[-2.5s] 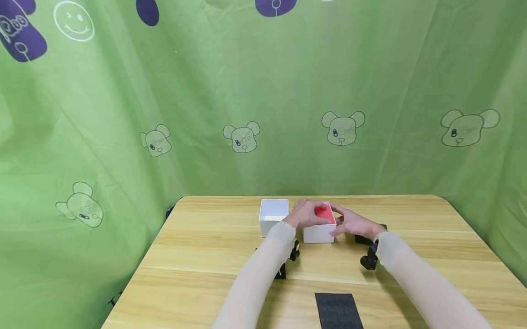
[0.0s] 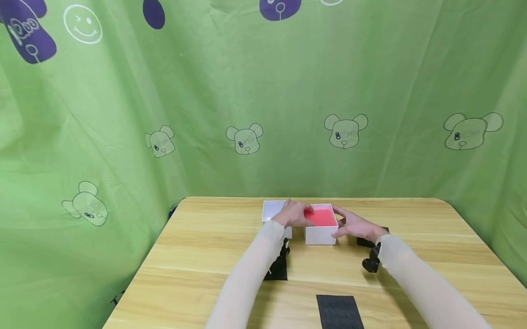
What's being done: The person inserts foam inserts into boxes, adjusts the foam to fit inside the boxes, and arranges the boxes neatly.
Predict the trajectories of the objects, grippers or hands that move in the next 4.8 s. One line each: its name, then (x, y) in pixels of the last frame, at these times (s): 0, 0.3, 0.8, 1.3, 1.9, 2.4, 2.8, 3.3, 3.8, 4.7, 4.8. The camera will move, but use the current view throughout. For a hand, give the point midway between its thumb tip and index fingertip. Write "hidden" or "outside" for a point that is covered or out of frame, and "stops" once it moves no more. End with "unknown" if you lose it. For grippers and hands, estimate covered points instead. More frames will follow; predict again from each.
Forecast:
white open box: (273, 213) (273, 213) (273, 213) (277, 220) stops
black foam square: (370, 239) (370, 239) (370, 239) (370, 239) (374, 236) (374, 238) (372, 239) (369, 234) (362, 220) (325, 211) (322, 210)
left hand: (327, 218) (321, 211) (295, 206) (284, 210) (283, 212) stops
right hand: (342, 218) (342, 218) (344, 220) (373, 236) (389, 239) (389, 239) (387, 240) (386, 236) (380, 222) (345, 210) (341, 210)

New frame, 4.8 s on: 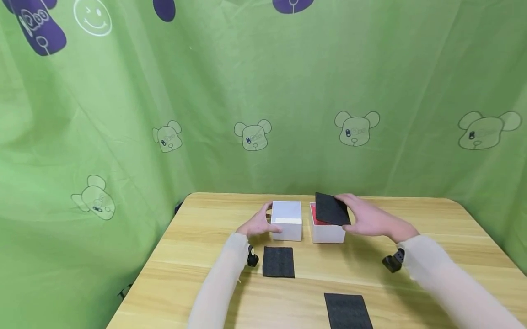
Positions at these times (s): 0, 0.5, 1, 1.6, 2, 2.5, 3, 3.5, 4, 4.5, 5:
black foam square: (332, 209) (312, 209) (298, 207) (290, 210) (288, 212) (287, 213) (286, 217) stops
right hand: (350, 209) (330, 208) (316, 208) (308, 210) (306, 211) (302, 211) (302, 213) (305, 215) (307, 215) (326, 228) (351, 274)

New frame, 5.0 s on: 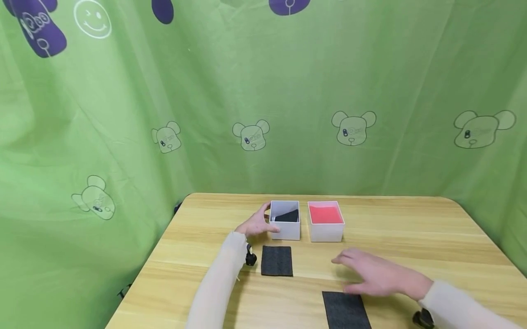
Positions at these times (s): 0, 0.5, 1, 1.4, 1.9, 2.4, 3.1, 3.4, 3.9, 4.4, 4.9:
black foam square: (346, 311) (344, 312) (339, 307) (324, 277) (293, 218) (284, 208) (282, 211) stops
right hand: (348, 271) (352, 308) (346, 301) (333, 272) (305, 218) (297, 206) (294, 210) (292, 209) (292, 209) (296, 211) (292, 212)

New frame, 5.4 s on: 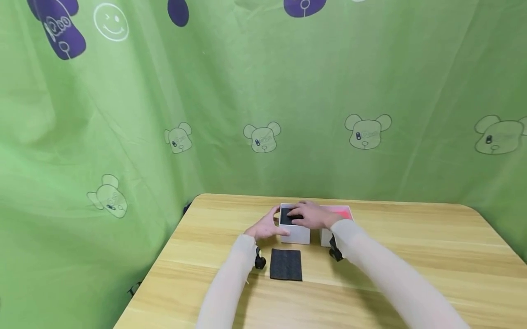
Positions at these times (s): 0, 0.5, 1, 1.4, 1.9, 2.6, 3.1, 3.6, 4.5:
black foam square: (286, 265) (286, 265) (286, 265) (286, 265) (286, 265) (287, 269) (299, 257) (299, 221) (292, 214)
right hand: (303, 217) (310, 219) (315, 230) (309, 263) (301, 272) (303, 273) (313, 258) (314, 226) (306, 216)

